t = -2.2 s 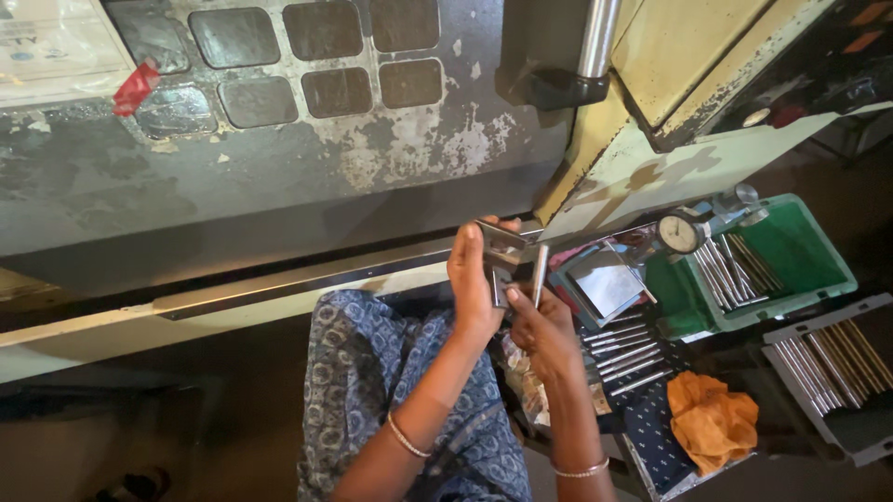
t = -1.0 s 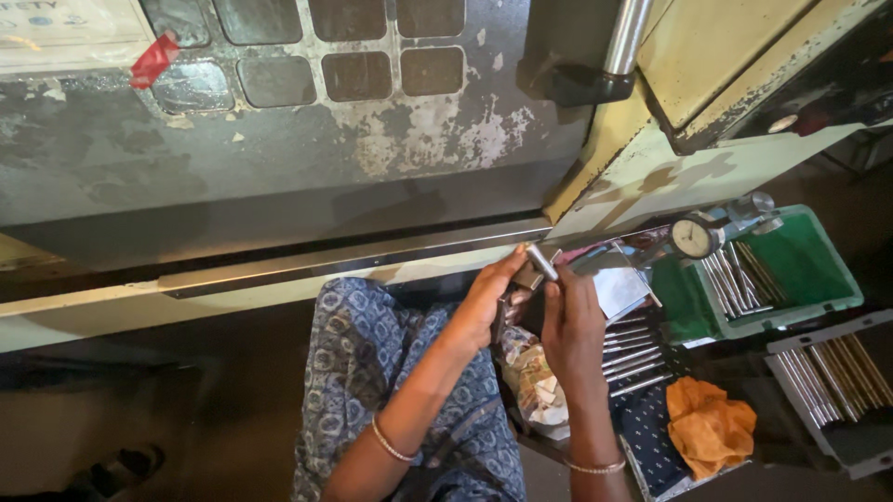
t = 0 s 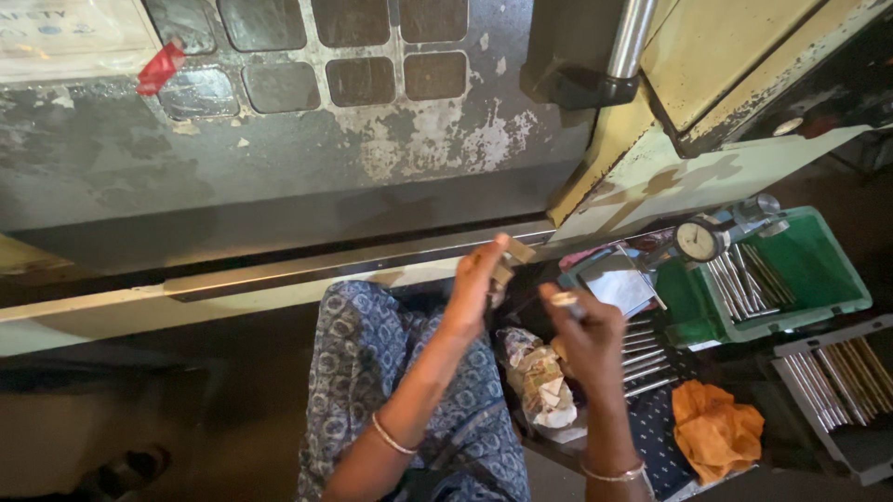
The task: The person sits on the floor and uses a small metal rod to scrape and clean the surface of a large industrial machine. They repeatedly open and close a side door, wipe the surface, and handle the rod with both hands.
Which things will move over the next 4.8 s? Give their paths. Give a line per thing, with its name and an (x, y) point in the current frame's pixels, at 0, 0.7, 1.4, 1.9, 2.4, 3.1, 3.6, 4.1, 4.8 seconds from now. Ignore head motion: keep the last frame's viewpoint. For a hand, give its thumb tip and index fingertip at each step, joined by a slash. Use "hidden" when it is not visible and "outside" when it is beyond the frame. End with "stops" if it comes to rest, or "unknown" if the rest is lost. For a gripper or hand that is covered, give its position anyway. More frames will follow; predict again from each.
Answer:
shiny machined steel rod: (565, 301) (488, 290) (643, 262) (646, 263) (641, 277) (652, 289) (655, 294) (726, 267) hidden
metal snap gauge: (508, 265) (482, 274) hidden hidden hidden hidden hidden hidden hidden
left hand: (505, 245)/(520, 264) (461, 230)/(482, 243) (492, 246)/(495, 239) (510, 258)/(512, 253) (506, 261)/(509, 258) (506, 264)/(509, 260) (515, 261)/(518, 258) (514, 263)/(517, 260) (525, 278)/(531, 273)
right hand: (548, 297)/(551, 315) (492, 298)/(499, 275) (641, 273)/(650, 266) (645, 275)/(658, 265) (628, 291)/(635, 285) (613, 290)/(620, 287) (624, 272)/(636, 265) (712, 277)/(723, 274) (675, 330)/(683, 349)

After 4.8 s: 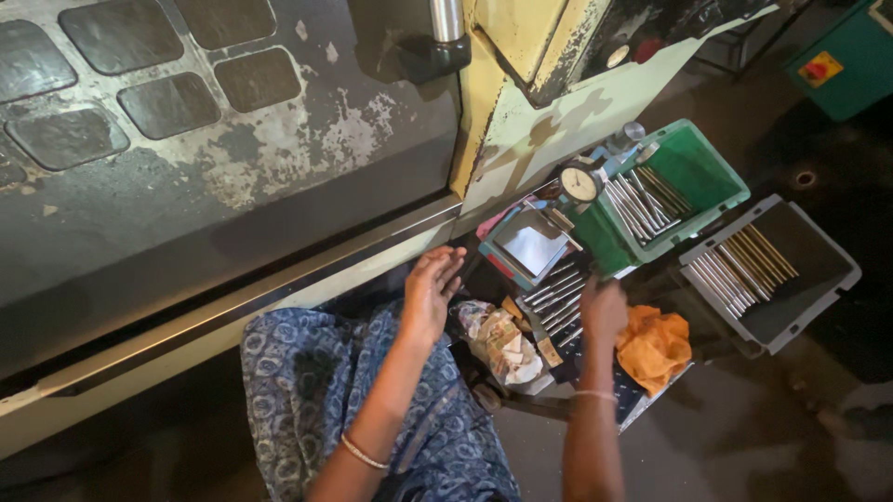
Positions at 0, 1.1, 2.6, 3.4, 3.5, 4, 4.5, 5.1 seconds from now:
brownish metal rod: hidden (559, 253) (476, 287) (468, 262) (472, 270) (463, 288) (448, 289) (486, 313)
left hand: (441, 259)/(446, 253) (486, 278)/(491, 266) (429, 270)/(463, 272) (418, 247)/(460, 244) (431, 261)/(472, 259) (451, 293)/(465, 283) (413, 297)/(430, 270) (422, 316)/(426, 289)
right hand: (595, 267)/(606, 281) (550, 268)/(569, 259) (530, 268)/(489, 285) (495, 225)/(478, 239) (489, 226)/(478, 246) (475, 244)/(474, 273) (481, 266)/(457, 278) (476, 281)/(455, 288)

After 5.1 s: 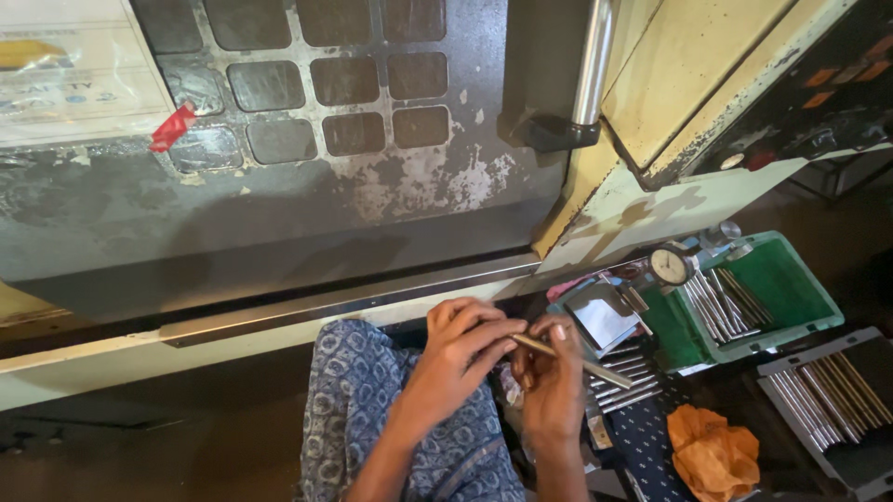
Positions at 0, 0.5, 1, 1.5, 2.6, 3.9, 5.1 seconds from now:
brownish metal rod: (569, 360) (543, 362) (539, 351) (543, 345) (542, 346) (527, 347) (525, 342)
left hand: (510, 347)/(519, 323) (492, 363)/(481, 349) (479, 327)/(481, 325) (486, 333)/(493, 309) (490, 337)/(497, 307) (465, 319)/(472, 303) (473, 318)/(477, 297)
right hand: (563, 329)/(541, 331) (547, 338)/(527, 345) (557, 328)/(505, 329) (563, 322)/(513, 323) (556, 323)/(509, 325) (540, 325)/(501, 323) (537, 320)/(496, 317)

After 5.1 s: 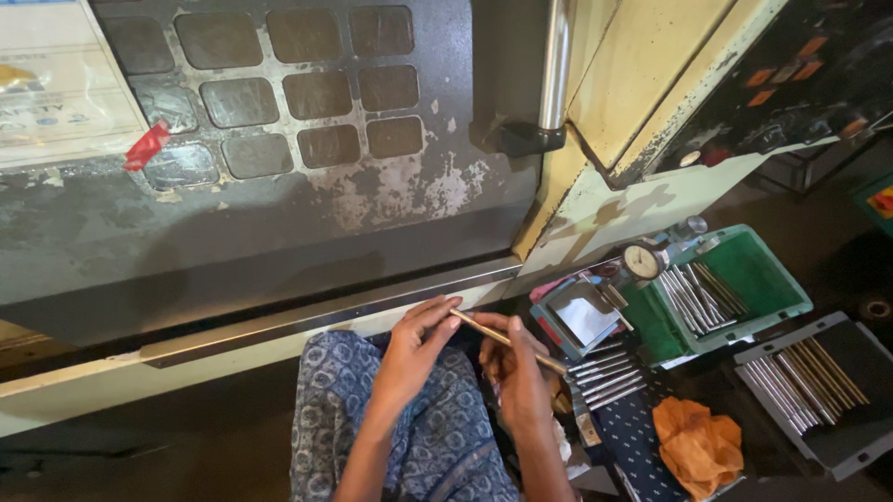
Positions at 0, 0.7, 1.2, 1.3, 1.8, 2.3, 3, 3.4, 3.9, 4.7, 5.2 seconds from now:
brownish metal rod: (508, 342) (539, 299) (532, 267) (531, 271) (548, 277) (545, 279) (528, 273) (527, 278) stops
left hand: (456, 321)/(459, 300) (448, 149)/(438, 114) (457, 133)/(449, 86) (457, 133)/(450, 85) (458, 133)/(451, 87) (456, 134)/(453, 97) (454, 135)/(453, 90) (452, 137)/(453, 92) (451, 140)/(455, 92) (439, 134)/(442, 85) (450, 139)/(456, 91)
right hand: (517, 319)/(478, 319) (537, 283)/(516, 262) (540, 254)/(527, 223) (542, 257)/(527, 225) (565, 268)/(543, 237) (564, 270)/(535, 238) (549, 262)/(511, 234) (557, 266)/(512, 239) (554, 263)/(503, 237) stops

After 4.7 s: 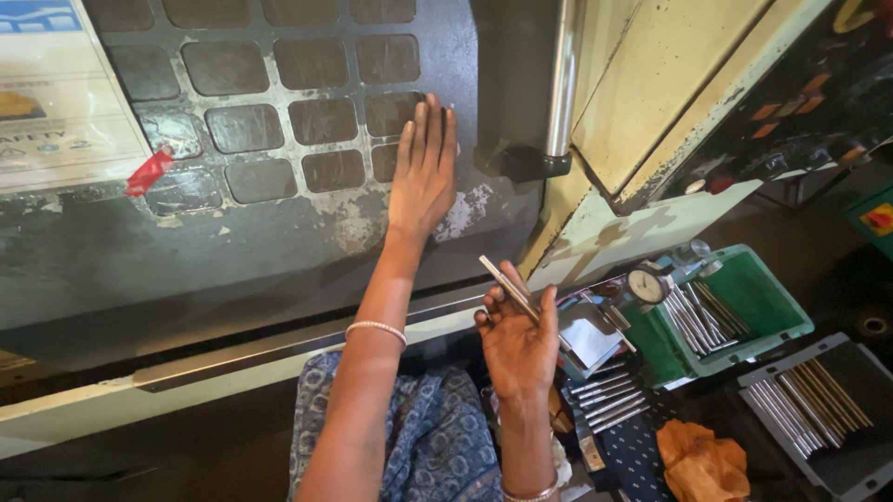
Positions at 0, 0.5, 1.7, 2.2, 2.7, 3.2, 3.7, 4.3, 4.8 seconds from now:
left hand: (443, 157)/(446, 109) (454, 163)/(461, 116) (474, 170)/(470, 119) (474, 170)/(473, 122) (468, 181)/(469, 147) (468, 185)/(469, 148) (469, 183)/(477, 158) (484, 180)/(473, 121) (485, 181)/(469, 121)

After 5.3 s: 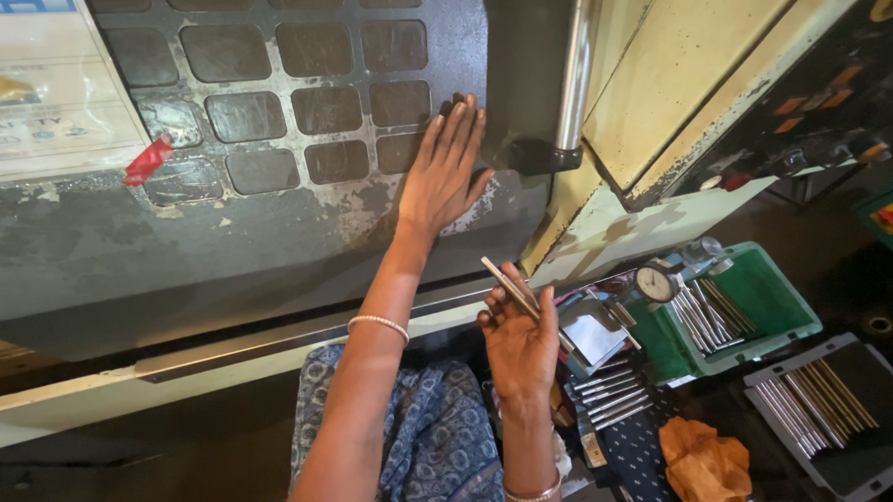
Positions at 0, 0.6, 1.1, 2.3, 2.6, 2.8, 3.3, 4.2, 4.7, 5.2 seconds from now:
left hand: (492, 172)/(478, 111) (489, 172)/(478, 113) (485, 169)/(483, 119) (485, 182)/(490, 146) (480, 181)/(485, 153) (480, 175)/(478, 144) (480, 168)/(472, 141) (480, 162)/(459, 135) (477, 162)/(465, 137) (479, 163)/(469, 133)

